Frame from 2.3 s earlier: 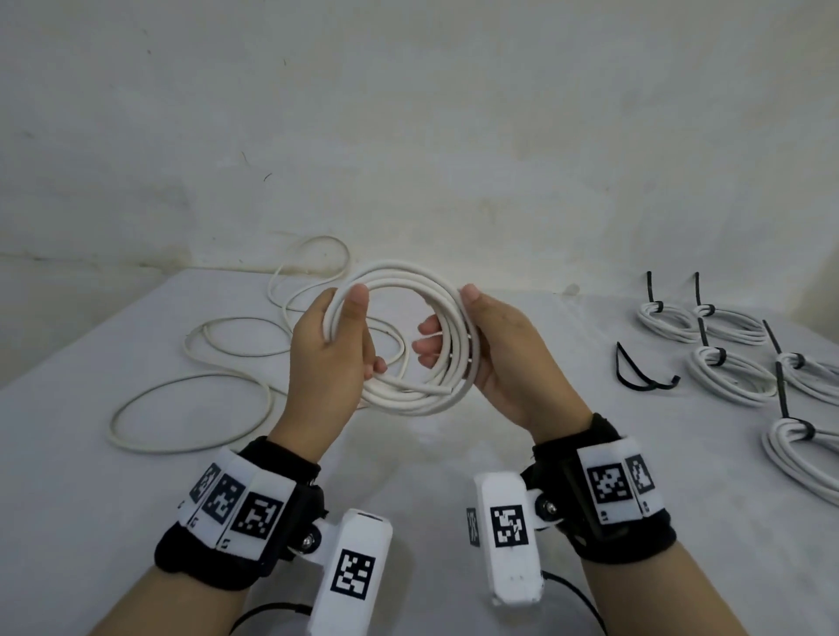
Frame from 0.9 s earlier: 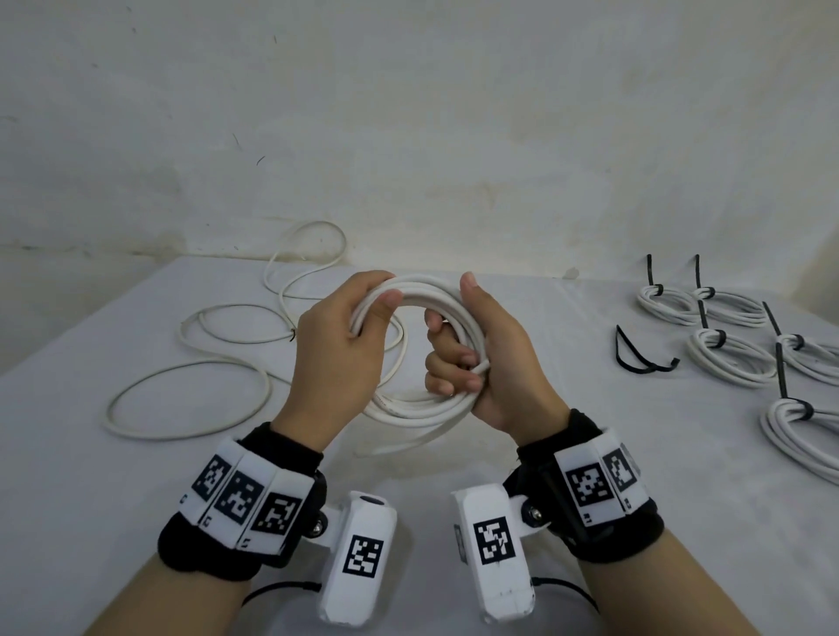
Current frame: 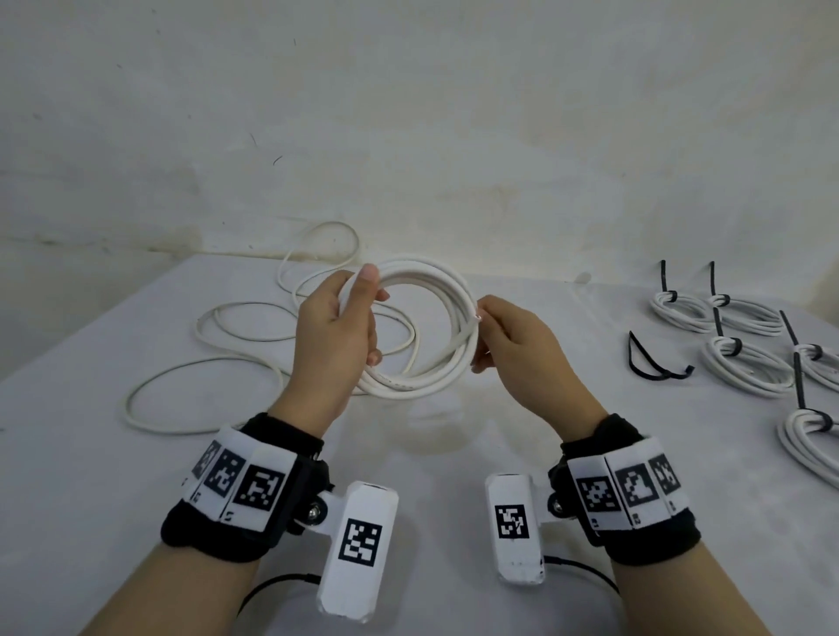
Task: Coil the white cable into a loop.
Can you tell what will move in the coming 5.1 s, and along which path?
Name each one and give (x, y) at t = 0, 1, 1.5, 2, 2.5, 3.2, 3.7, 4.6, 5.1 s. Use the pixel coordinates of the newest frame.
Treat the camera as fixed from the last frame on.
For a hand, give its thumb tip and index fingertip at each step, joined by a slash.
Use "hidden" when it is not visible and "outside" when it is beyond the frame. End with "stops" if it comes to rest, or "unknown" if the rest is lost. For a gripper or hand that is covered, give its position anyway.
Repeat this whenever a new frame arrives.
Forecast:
coiled white cable: (409, 327) (413, 324) (410, 303) (434, 344) (429, 365) (424, 339) (431, 356) (432, 335) (436, 340)
left hand: (367, 262)/(383, 297) (367, 268)/(392, 296) (356, 287)/(384, 296) (392, 299)/(403, 257) (411, 321)/(424, 309) (384, 293)/(400, 297) (406, 286)/(411, 333) (402, 290)/(398, 325) (412, 297)/(404, 337)
right hand: (477, 308)/(472, 342) (475, 299)/(452, 320) (465, 289)/(431, 317) (466, 310)/(460, 345) (448, 317)/(429, 335) (449, 327)/(442, 288) (450, 334)/(448, 295) (457, 335)/(481, 356) (464, 352)/(477, 357)

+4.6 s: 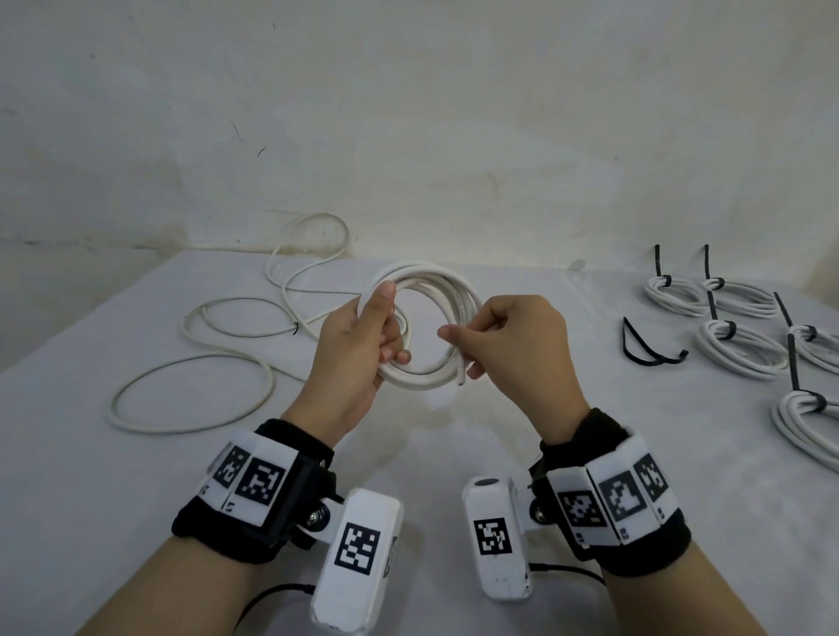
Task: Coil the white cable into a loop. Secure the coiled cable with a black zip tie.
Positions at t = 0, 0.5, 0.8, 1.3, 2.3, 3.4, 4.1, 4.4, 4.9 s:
coiled white cable: (421, 325) (425, 330) (418, 320) (438, 320) (517, 359) (500, 391) (505, 399) (503, 403) (498, 408)
black zip tie: (627, 353) (627, 353) (627, 353) (627, 353) hidden (510, 295) (532, 315) (527, 334) (522, 339)
left hand: (388, 280)/(385, 316) (398, 287)/(391, 329) (389, 278)/(383, 318) (391, 270)/(396, 313) (490, 302)/(514, 291) (476, 336)/(499, 330) (487, 345)/(514, 340) (489, 348)/(517, 342) (530, 353)/(516, 353)
right hand: (446, 325)/(471, 345) (455, 342)/(468, 347) (449, 320)/(463, 326) (475, 271)/(455, 291) (563, 277)/(524, 303) (543, 306)/(533, 312) (516, 353)/(521, 360) (515, 351)/(503, 348) (503, 348)/(493, 363)

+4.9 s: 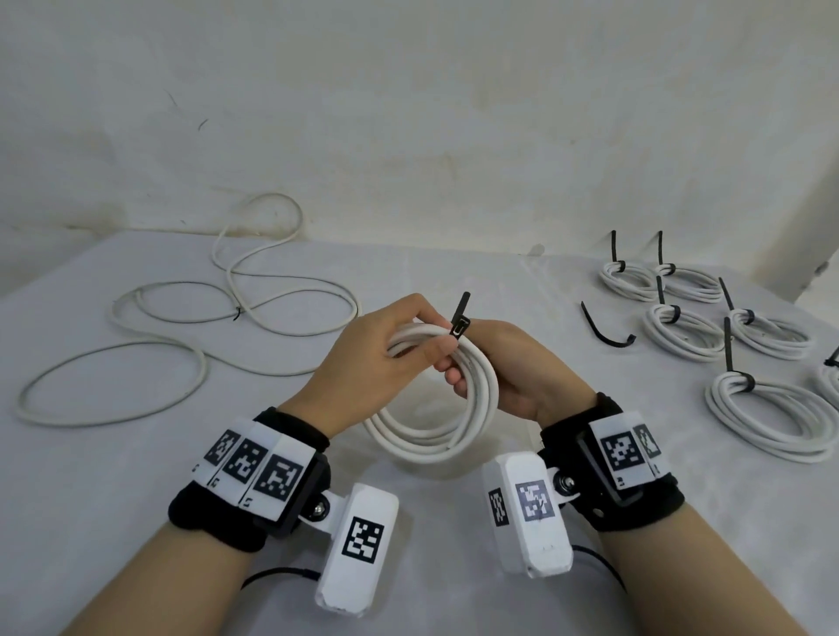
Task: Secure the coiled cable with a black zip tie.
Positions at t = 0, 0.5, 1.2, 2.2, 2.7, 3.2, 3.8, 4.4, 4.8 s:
coiled white cable: (431, 393) (432, 385) (432, 387) (433, 404) (432, 400) (432, 371) (462, 320) (801, 450) outside
black zip tie: (459, 323) (460, 301) (436, 309) (466, 314) (471, 310) (450, 287) (437, 236) (747, 357) outside
left hand: (459, 336)/(448, 336) (433, 307)/(429, 326) (430, 305)/(425, 328) (454, 330)/(439, 345) (463, 338)/(477, 302) (436, 313)/(449, 296) (416, 274)/(437, 311) (689, 385)/(704, 431) (669, 487)/(672, 438)
right hand: (442, 332)/(430, 348) (463, 292)/(484, 265) (457, 306)/(460, 297) (484, 268)/(494, 280) (480, 267)/(493, 284) (470, 274)/(473, 272) (496, 261)/(481, 270) outside/(822, 420) outside

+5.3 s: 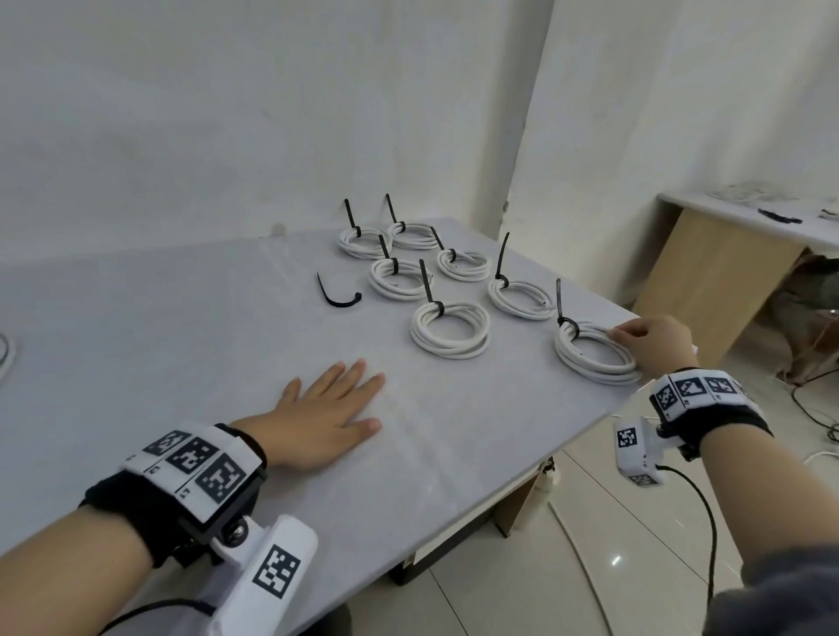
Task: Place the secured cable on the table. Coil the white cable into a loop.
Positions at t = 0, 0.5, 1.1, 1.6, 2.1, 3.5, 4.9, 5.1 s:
long off-white cable: (7, 354) (7, 354) (7, 354) outside outside outside outside outside
left hand: (378, 420)/(384, 374) (355, 402)/(361, 370) outside outside outside outside outside outside
right hand: (611, 332)/(612, 342) (469, 245)/(462, 258) outside outside (72, 362)/(74, 359) (118, 205)/(109, 209) outside outside

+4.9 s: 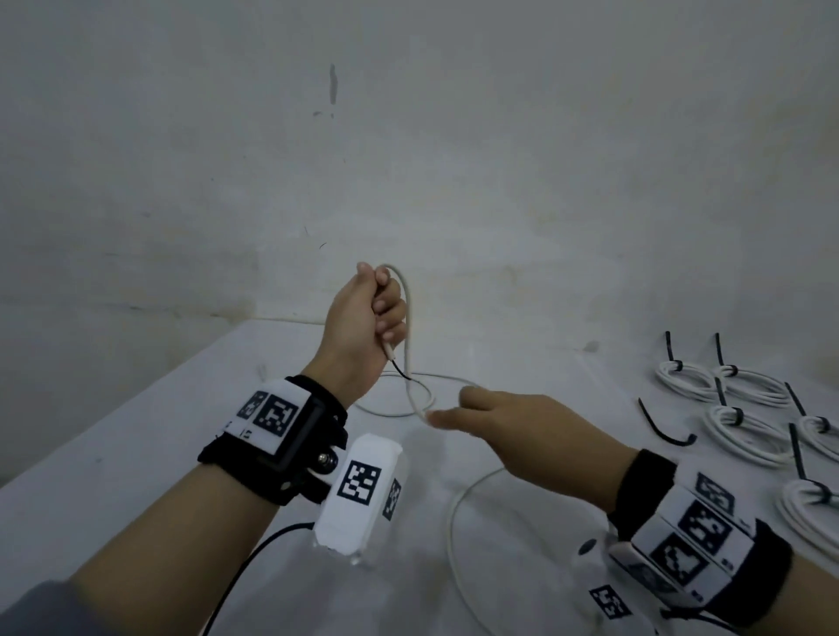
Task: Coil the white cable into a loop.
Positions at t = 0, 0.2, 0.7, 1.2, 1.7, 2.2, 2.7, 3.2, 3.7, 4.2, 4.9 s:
long off-white cable: (413, 380) (430, 387) (474, 398) (443, 376) (424, 400) (459, 413) (451, 406) (461, 417) (465, 418) (404, 375) (410, 393)
left hand: (360, 260)/(381, 283) (412, 293)/(426, 319) (454, 334)/(467, 380) (379, 329)/(389, 352) (365, 346)/(382, 367) (437, 370)/(454, 405) (417, 354)/(439, 384) (443, 373)/(457, 400) (439, 374)/(450, 396) (362, 346)/(372, 360) (373, 359)/(388, 370)
right hand: (491, 421)/(425, 410) (460, 405)/(424, 412) (491, 339)/(500, 335) (539, 382)/(531, 364) (506, 454)/(446, 443) (459, 371)/(470, 369) (468, 353)/(445, 355) (485, 356)/(457, 363) (481, 370)/(465, 362) (481, 390)/(473, 393) (460, 457)/(420, 469)

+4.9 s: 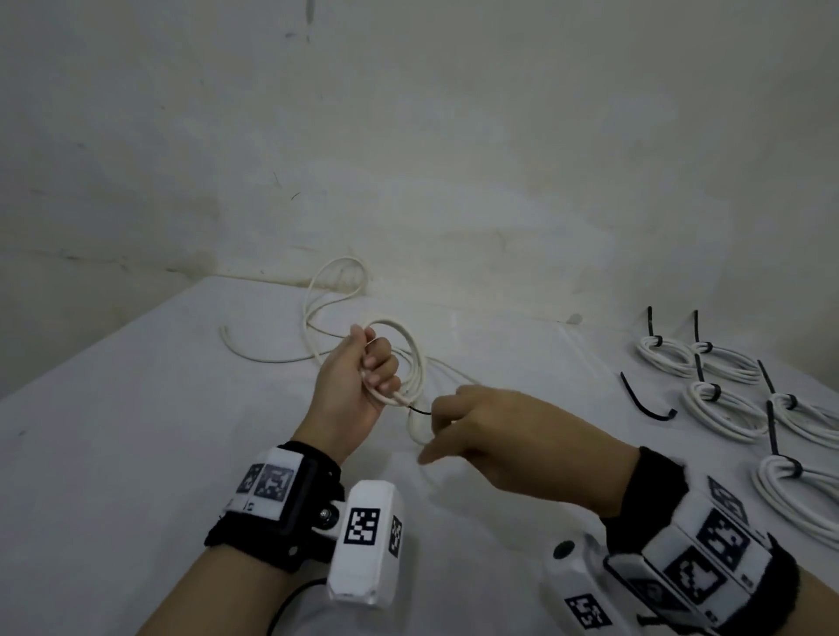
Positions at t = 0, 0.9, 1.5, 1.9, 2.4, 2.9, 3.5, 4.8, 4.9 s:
long off-white cable: (397, 363) (455, 412) (448, 406) (467, 370) (486, 359) (459, 391) (444, 417) (420, 368) (424, 369)
left hand: (354, 324)/(371, 338) (417, 327)/(436, 385) (432, 340)/(421, 381) (396, 347)/(412, 389) (407, 374)/(420, 361) (415, 356)/(438, 334) (427, 368)/(452, 377) (384, 331)/(406, 326) (391, 332)/(411, 327)
right hand: (453, 435)/(408, 447) (423, 362)/(474, 360) (465, 352)/(463, 388) (524, 315)/(509, 351) (561, 326)/(540, 356) (497, 335)/(504, 373) (454, 346)/(450, 390) (444, 328)/(432, 362) (454, 325)/(444, 359)

